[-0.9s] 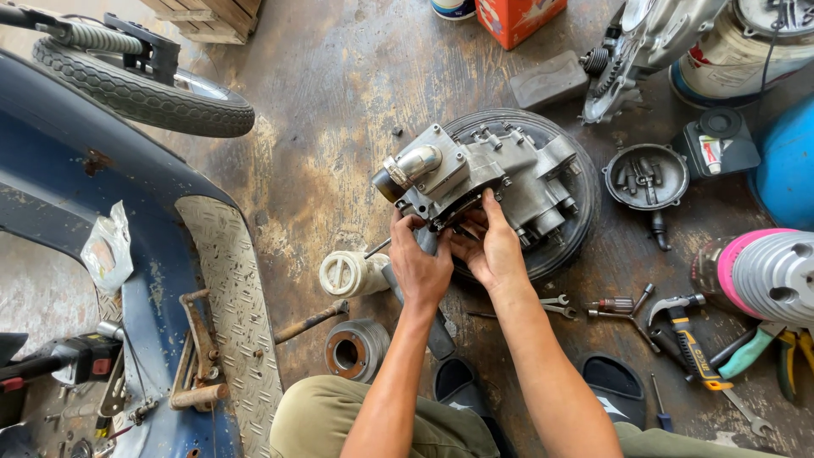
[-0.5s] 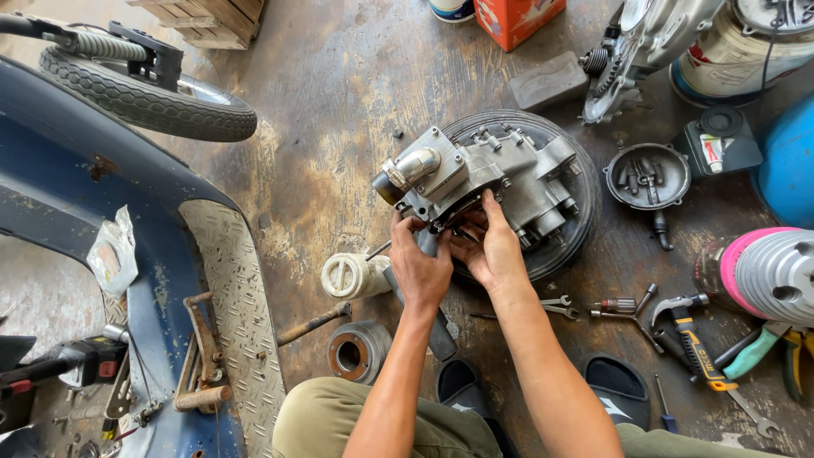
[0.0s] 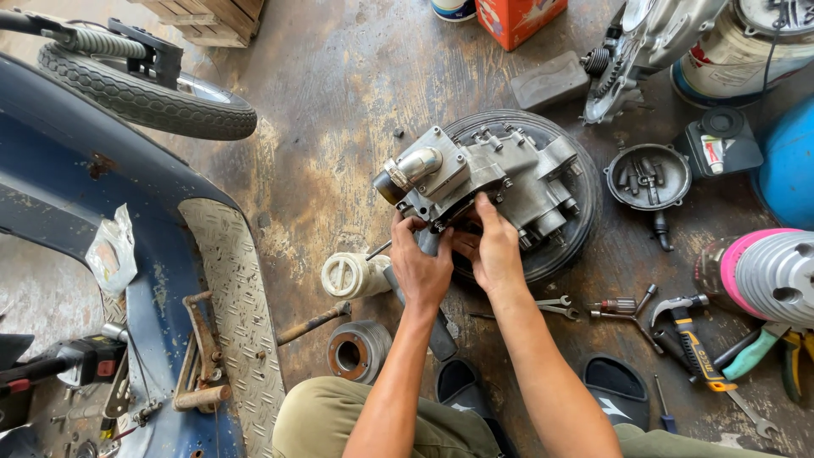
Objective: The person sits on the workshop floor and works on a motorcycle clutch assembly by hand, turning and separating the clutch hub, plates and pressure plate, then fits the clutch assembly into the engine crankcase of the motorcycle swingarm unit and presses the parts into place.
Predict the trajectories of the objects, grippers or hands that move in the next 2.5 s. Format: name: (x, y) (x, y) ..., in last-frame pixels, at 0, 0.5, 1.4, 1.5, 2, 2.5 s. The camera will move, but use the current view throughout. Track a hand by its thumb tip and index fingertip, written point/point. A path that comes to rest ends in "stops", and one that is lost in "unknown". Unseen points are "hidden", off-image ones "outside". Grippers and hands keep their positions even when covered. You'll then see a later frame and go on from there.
right hand: (484, 191)/(472, 208) (455, 211)/(470, 219) (439, 223)/(468, 218) (439, 222)/(468, 217) (442, 222)/(469, 217) (446, 229)/(465, 218)

